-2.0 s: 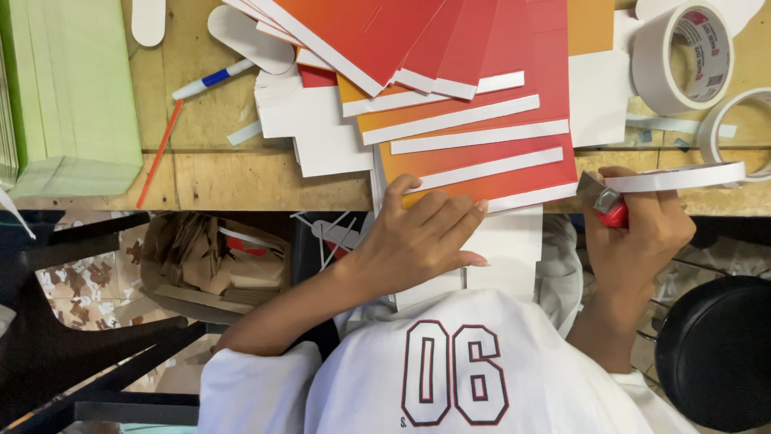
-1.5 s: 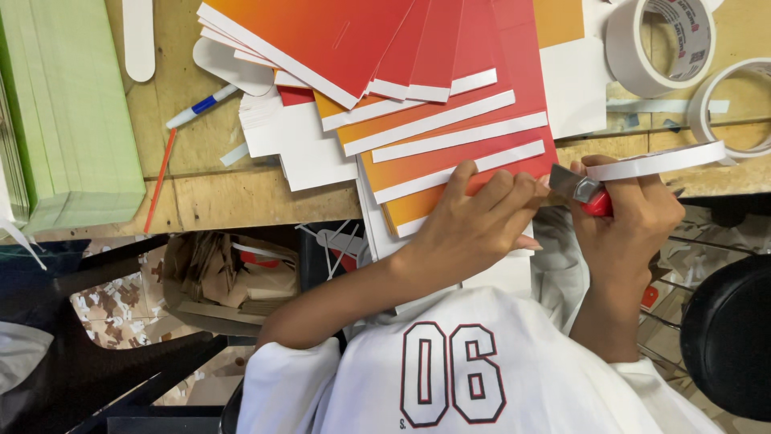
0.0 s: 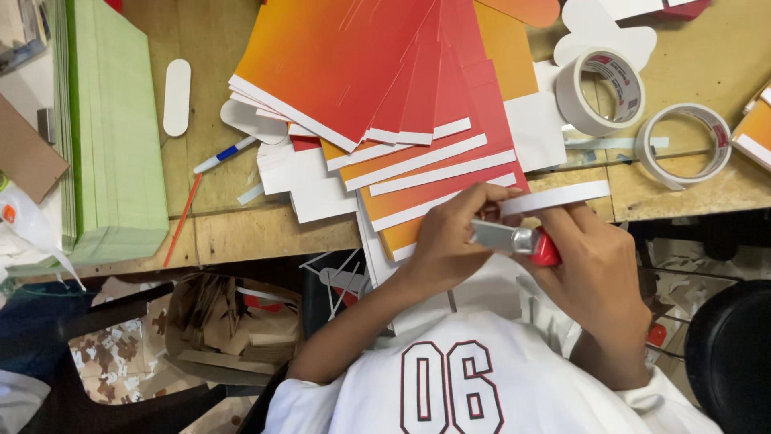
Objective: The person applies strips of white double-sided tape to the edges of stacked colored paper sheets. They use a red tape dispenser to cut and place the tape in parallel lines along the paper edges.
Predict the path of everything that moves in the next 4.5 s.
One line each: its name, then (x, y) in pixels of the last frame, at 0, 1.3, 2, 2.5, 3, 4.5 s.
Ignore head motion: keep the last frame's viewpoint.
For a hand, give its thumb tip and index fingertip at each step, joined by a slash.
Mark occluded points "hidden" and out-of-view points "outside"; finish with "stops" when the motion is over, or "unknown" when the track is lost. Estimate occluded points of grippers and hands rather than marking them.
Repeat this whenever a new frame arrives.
narrow white double-sided tape roll: (554, 199) (538, 176) (654, 223) (640, 216) (566, 169) (647, 221)
red utility knife: (530, 244) (591, 253) (661, 258) (620, 252) (548, 211) (642, 253)
fanned stack of red-orange paper sheets: (416, 135) (416, 135) (416, 135) (416, 135) (416, 135) (421, 117)
left hand: (518, 237)/(515, 201) (521, 221)/(506, 216) (533, 226)/(533, 194) (501, 193)/(526, 172) (456, 217)/(492, 196) (408, 162)/(439, 140)
right hand: (522, 243)/(533, 210) (536, 268)/(569, 211) (621, 225)/(614, 227) (587, 219)/(585, 221) (528, 206)/(555, 218) (656, 226)/(645, 219)

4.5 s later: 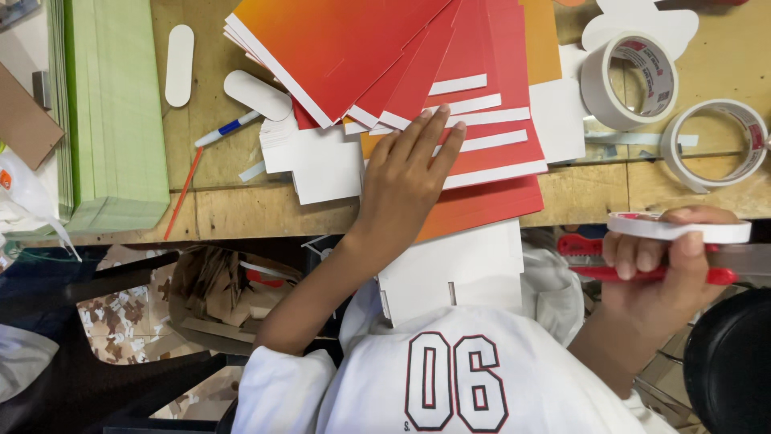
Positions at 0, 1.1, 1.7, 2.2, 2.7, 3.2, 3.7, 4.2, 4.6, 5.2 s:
narrow white double-sided tape roll: (678, 227) (671, 256) (575, 222) (580, 228) (585, 232) (573, 233) (567, 230) (569, 228) (567, 228) (575, 231)
red utility knife: (669, 260) (631, 293) (569, 261) (576, 268) (573, 272) (561, 273) (555, 270) (557, 269) (550, 268) (538, 262)
fanned stack of red-orange paper sheets: (440, 99) (433, 113) stops
left hand: (423, 146)/(457, 125) (466, 245)/(449, 244) (460, 232)/(437, 208) (409, 223)/(417, 221) (425, 240)/(412, 227) (414, 243)/(403, 237) stops
right hand: (688, 234)/(676, 224) (634, 257)/(643, 250) (528, 215)/(550, 217) (523, 226)/(541, 229) (525, 230)/(548, 223) (515, 238)/(532, 228) (512, 240)/(528, 225) (513, 235)/(525, 227) (510, 237)/(525, 221) (512, 222)/(522, 217)

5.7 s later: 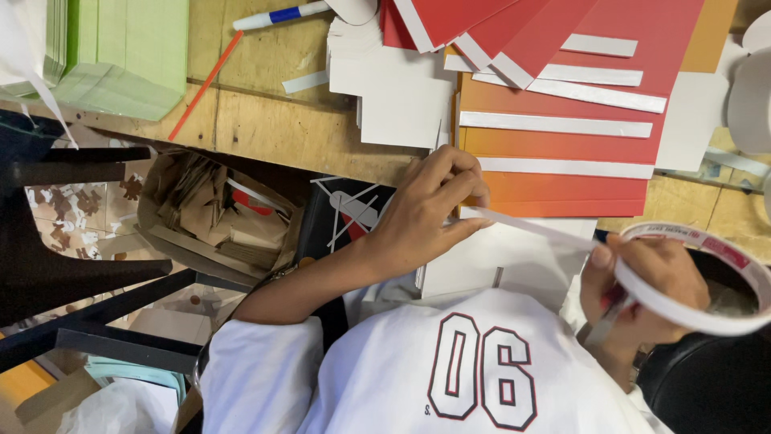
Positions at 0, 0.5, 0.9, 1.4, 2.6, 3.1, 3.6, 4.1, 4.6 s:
narrow white double-sided tape roll: (696, 277) (738, 217) (752, 219) (748, 218) (734, 220) (730, 219) (754, 209) (710, 206) (722, 181)
red utility knife: (612, 307) (671, 241) (677, 240) (674, 237) (653, 234) (650, 234) (684, 236) (678, 281) (702, 301)
left hand: (489, 219)/(476, 203) (489, 221)/(474, 203) (491, 223)/(475, 204) (489, 223)/(475, 204) (558, 281)/(563, 209) (543, 254)/(578, 200) (559, 246)/(566, 218) (655, 226)/(702, 175) (677, 193)/(666, 184)
right hand: (604, 244)/(617, 236) (664, 193)/(661, 201) (665, 195)/(665, 205) (665, 197)/(667, 203) (651, 200)/(666, 203) (648, 203)/(664, 201) (661, 200)/(688, 208) (643, 258)/(673, 225) (621, 249)/(660, 245)

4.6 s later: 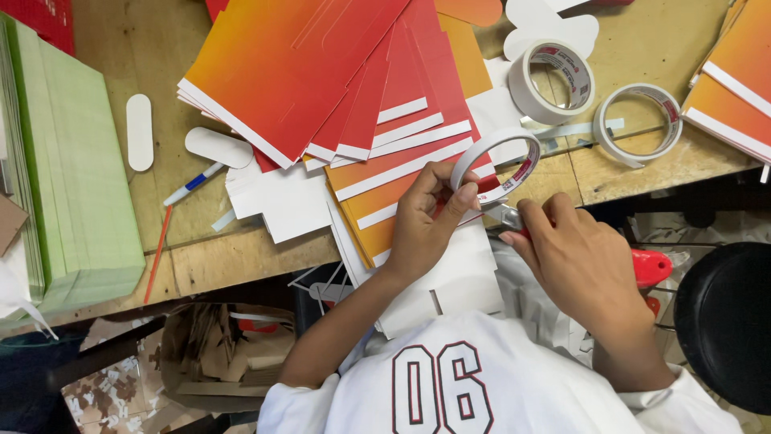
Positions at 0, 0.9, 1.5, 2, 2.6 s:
narrow white double-sided tape roll: (496, 166) (601, 197) (604, 206) (546, 185) (544, 188)
red utility knife: (584, 248) (637, 245) (635, 247) (518, 209) (530, 209)
left hand: (471, 187)/(472, 182) (482, 225)/(507, 182) (476, 186)/(503, 157) (392, 208)/(417, 165) (386, 190)/(432, 160)
right hand: (506, 236)/(534, 219) (591, 215)/(596, 225) (589, 220)/(599, 230) (494, 205)/(523, 219) (493, 198)/(534, 226)

